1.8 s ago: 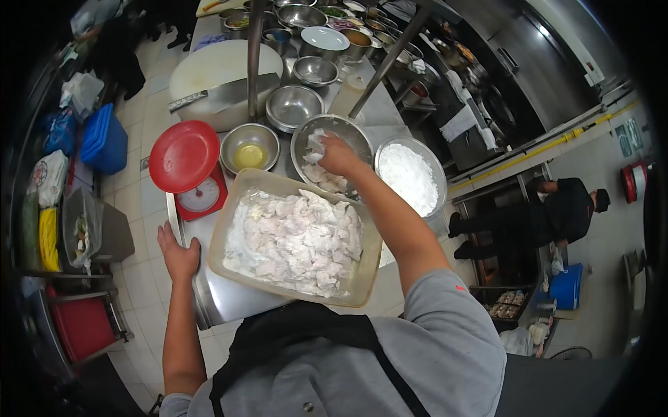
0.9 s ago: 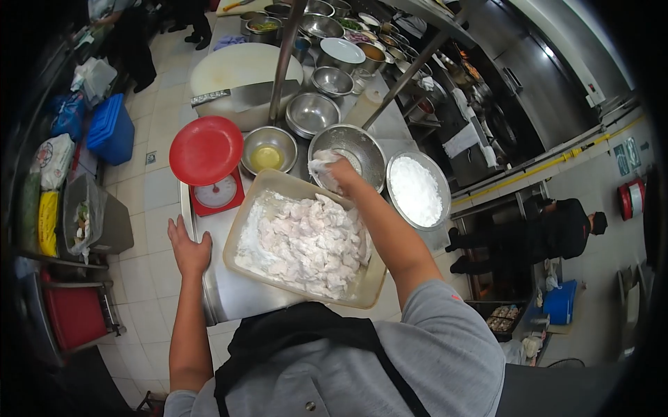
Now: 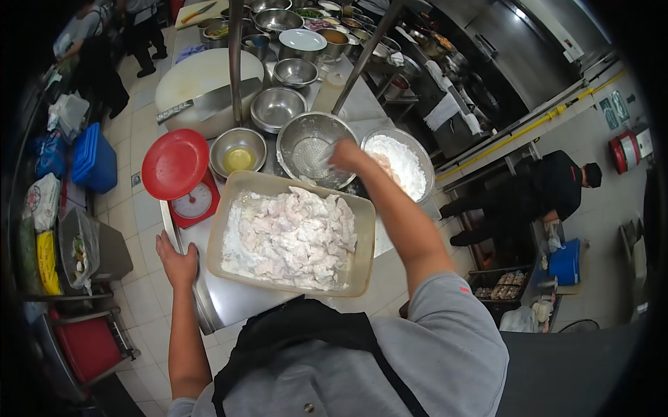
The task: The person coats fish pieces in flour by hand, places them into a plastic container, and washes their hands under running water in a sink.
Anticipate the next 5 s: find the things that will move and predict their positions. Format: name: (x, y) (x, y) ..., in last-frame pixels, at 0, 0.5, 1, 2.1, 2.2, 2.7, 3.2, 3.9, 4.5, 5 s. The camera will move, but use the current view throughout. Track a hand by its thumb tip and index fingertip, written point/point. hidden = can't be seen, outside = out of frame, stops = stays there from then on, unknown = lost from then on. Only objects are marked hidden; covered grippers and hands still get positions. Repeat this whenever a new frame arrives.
handful of raw fish pieces: (381, 164) (387, 171) (381, 165) (398, 158) (399, 162) (392, 161) (386, 159) (391, 163) (390, 166) (399, 160)
right hand: (330, 167)/(331, 161) (387, 166)/(399, 151) (377, 178)/(379, 156) (407, 157)/(409, 140) (410, 155)/(414, 137) (398, 158)/(399, 146) (381, 161)/(387, 151) (401, 175)/(404, 145) (387, 165)/(390, 151) (401, 153)/(406, 141)

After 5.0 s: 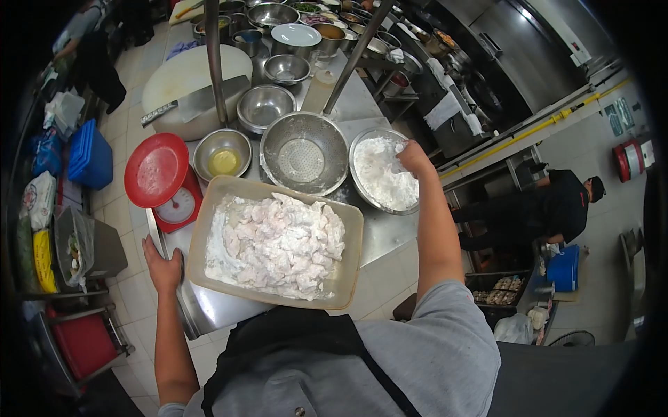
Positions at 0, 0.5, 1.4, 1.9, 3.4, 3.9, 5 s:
handful of raw fish pieces: (391, 165) (387, 164) (376, 168) hidden hidden hidden hidden
steel bowl of flour: (387, 171) (387, 171) (387, 171) (387, 171) (387, 171) (387, 172) (422, 280)
right hand: (394, 157)/(401, 144) (390, 165)/(395, 146) (377, 179)/(375, 164) (381, 186)/(387, 174) (382, 184)/(374, 172) (420, 158)/(415, 153) (445, 261)/(439, 257)

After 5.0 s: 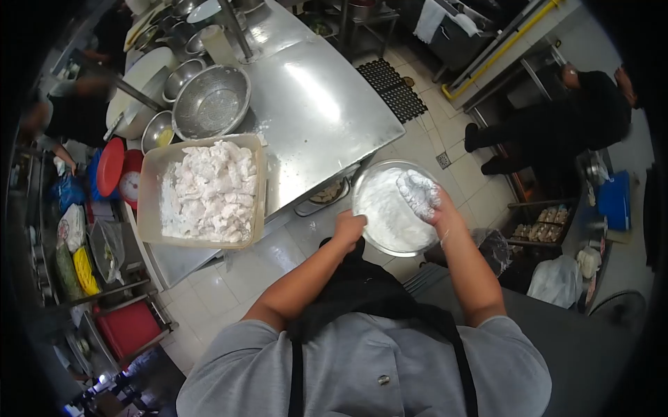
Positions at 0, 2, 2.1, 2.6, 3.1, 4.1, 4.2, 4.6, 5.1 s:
perforated steel colander: (212, 103) hidden hidden (442, 50) (525, 65) (554, 83) (549, 88) (536, 96) (543, 90)
left hand: (364, 220)/(368, 214) (329, 58)/(309, 69) (363, 52)/(349, 62) (446, 69)/(440, 70) (516, 67)/(511, 67) (547, 82)/(545, 84) (542, 86)/(539, 88) (532, 95)/(528, 97) (549, 93)/(546, 94)
right hand: (415, 178)/(407, 174) (513, 73)/(507, 67) (513, 76)/(507, 69) (541, 62)/(538, 57) (545, 54)/(542, 49) (573, 93)/(572, 93) (574, 99)/(574, 98) (569, 88)/(568, 87) (555, 95)/(553, 97)

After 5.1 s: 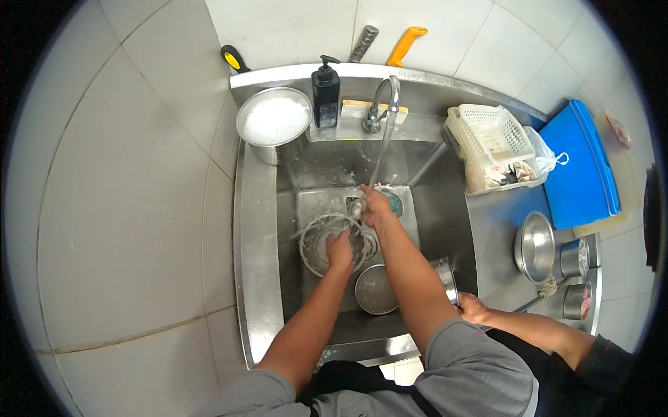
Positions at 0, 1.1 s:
left hand: (346, 231)/(345, 230) (368, 224)/(371, 224)

